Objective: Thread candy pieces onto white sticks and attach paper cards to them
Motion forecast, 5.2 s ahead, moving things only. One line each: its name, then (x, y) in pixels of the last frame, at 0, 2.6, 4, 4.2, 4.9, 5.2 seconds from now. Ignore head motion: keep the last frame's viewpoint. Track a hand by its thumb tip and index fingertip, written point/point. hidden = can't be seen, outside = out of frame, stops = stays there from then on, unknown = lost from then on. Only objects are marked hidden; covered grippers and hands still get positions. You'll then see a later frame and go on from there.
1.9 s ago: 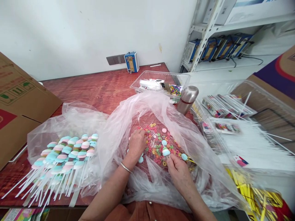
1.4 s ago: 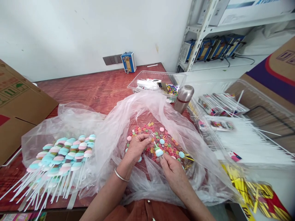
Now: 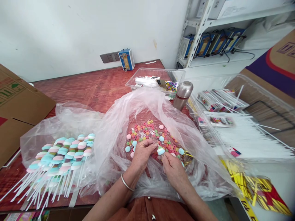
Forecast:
white stick with blue marshmallow: (161, 151) (159, 131) (144, 141) (145, 140) (149, 156) (150, 156)
pink marshmallow: (132, 155) (132, 143) (141, 153) (143, 152) (142, 141) (142, 141)
small candy ring: (160, 148) hidden (143, 137) (144, 137) (148, 152) (148, 152)
small candy ring: (158, 144) hidden (143, 135) (143, 134) (147, 149) (147, 150)
left hand: (159, 144)/(157, 143) (131, 143)/(130, 141) (139, 155)/(138, 151) (140, 154)/(139, 146) (143, 142)/(142, 138) (143, 143)/(142, 137)
right hand: (162, 154)/(161, 163) (159, 138)/(158, 140) (142, 151)/(141, 151) (141, 155)/(141, 149) (151, 162)/(155, 174) (151, 161)/(149, 170)

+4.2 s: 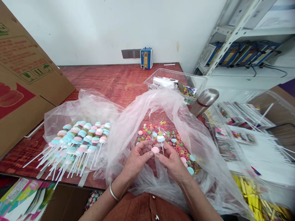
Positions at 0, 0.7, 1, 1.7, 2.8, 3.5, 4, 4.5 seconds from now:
white stick with blue marshmallow: (161, 139) (163, 155) (163, 155) (163, 154) (170, 158) (165, 148) (161, 148) (165, 155)
pink marshmallow: (155, 150) (155, 140) (155, 139) (159, 143) (169, 152) (162, 142) (157, 141) (161, 147)
small candy ring: (160, 136) (162, 151) (162, 151) (162, 149) hidden hidden hidden hidden
small candy ring: (160, 133) (161, 149) (161, 149) (162, 148) hidden hidden hidden hidden
left hand: (155, 151)/(153, 143) (159, 141)/(156, 136) (159, 142)/(156, 136) (160, 147)/(161, 141) (170, 141)/(173, 151) (153, 139)/(151, 131) (155, 140)/(157, 140) (165, 147)/(167, 149)
right hand: (156, 153)/(155, 147) (165, 162)/(167, 174) (165, 161)/(160, 169) (164, 159)/(156, 163) (172, 168)/(167, 161) (167, 153)/(169, 162) (164, 154)/(163, 160) (165, 157)/(160, 154)

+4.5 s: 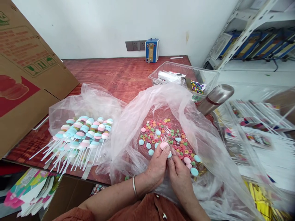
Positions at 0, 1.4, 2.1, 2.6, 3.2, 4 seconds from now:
white stick with blue marshmallow: (169, 154) (184, 160) (180, 161) (179, 161) (177, 163) (173, 160)
pink marshmallow: (164, 146) (180, 151) (174, 153) (174, 152) (174, 154) (169, 151)
left hand: (169, 146)/(171, 148) (162, 141)/(165, 143) (169, 142)/(171, 142) (170, 144)/(171, 147) (169, 148)/(172, 148) (171, 140)/(171, 145)
right hand: (168, 157)/(163, 153) (186, 167)/(180, 168) (183, 169)/(182, 177) (183, 169)/(183, 178) (180, 170)/(180, 179) (176, 168)/(171, 172)

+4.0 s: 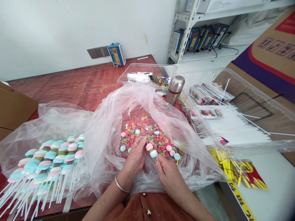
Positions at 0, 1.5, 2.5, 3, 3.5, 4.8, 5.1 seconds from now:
white stick with blue marshmallow: (153, 153) (169, 146) (165, 146) (162, 145) (159, 147) (137, 126) (138, 135)
pink marshmallow: (149, 147) (165, 139) (162, 140) (158, 139) (157, 141) (133, 123) (133, 131)
blue marshmallow: hidden hidden hidden (136, 154) (136, 154) (129, 144) (134, 144)
left hand: (147, 136)/(149, 141) (157, 134)/(161, 133) (158, 139)/(163, 136) (154, 132)/(159, 134) (153, 133)/(157, 139) (130, 145)/(131, 143) (135, 143)/(135, 143)
right hand: (157, 160)/(154, 166) (171, 150)/(170, 158) (166, 150)/(165, 159) (164, 149)/(158, 153) (164, 161)/(160, 160) (139, 130)/(139, 134) (137, 140)/(137, 142)

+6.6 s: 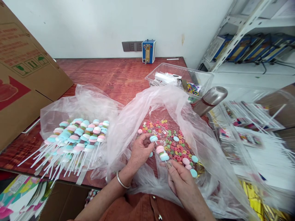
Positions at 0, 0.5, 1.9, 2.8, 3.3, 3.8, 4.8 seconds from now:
white stick with blue marshmallow: (164, 157) (163, 154) (85, 134) hidden hidden hidden hidden
blue marshmallow: (153, 139) (157, 142) (88, 123) hidden hidden hidden hidden
left hand: (156, 143)/(154, 136) (157, 145)/(159, 139) (100, 124)/(98, 119) (155, 155)/(161, 151) (154, 150)/(156, 144) (193, 171)/(192, 170) (172, 175)/(174, 177)
right hand: (167, 163)/(162, 169) (164, 160)/(161, 167) (177, 155)/(172, 156) (196, 137)/(192, 134) (189, 141)/(183, 135) (208, 165)/(202, 157) (201, 160)/(197, 156)

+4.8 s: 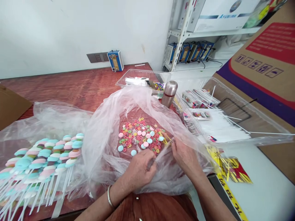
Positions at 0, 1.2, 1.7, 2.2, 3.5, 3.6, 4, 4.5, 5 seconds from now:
white stick: hidden hidden hidden (153, 148) (163, 156) (173, 151) (169, 148) (156, 146) (154, 143)
spare white sticks: hidden hidden hidden (149, 148) (145, 157) stops
pink marshmallow: hidden hidden hidden hidden (141, 149) (141, 149) (144, 147) (138, 141) (140, 141)
left hand: (153, 163)/(155, 163) (157, 172)/(159, 171) (156, 173)/(157, 172) (153, 191)/(154, 190) (146, 170)/(149, 168) (150, 170)/(156, 162) (145, 149)/(147, 145) (140, 141)/(138, 139) (141, 141)/(142, 139)
right hand: (175, 142)/(173, 140) (214, 113)/(217, 109) unknown

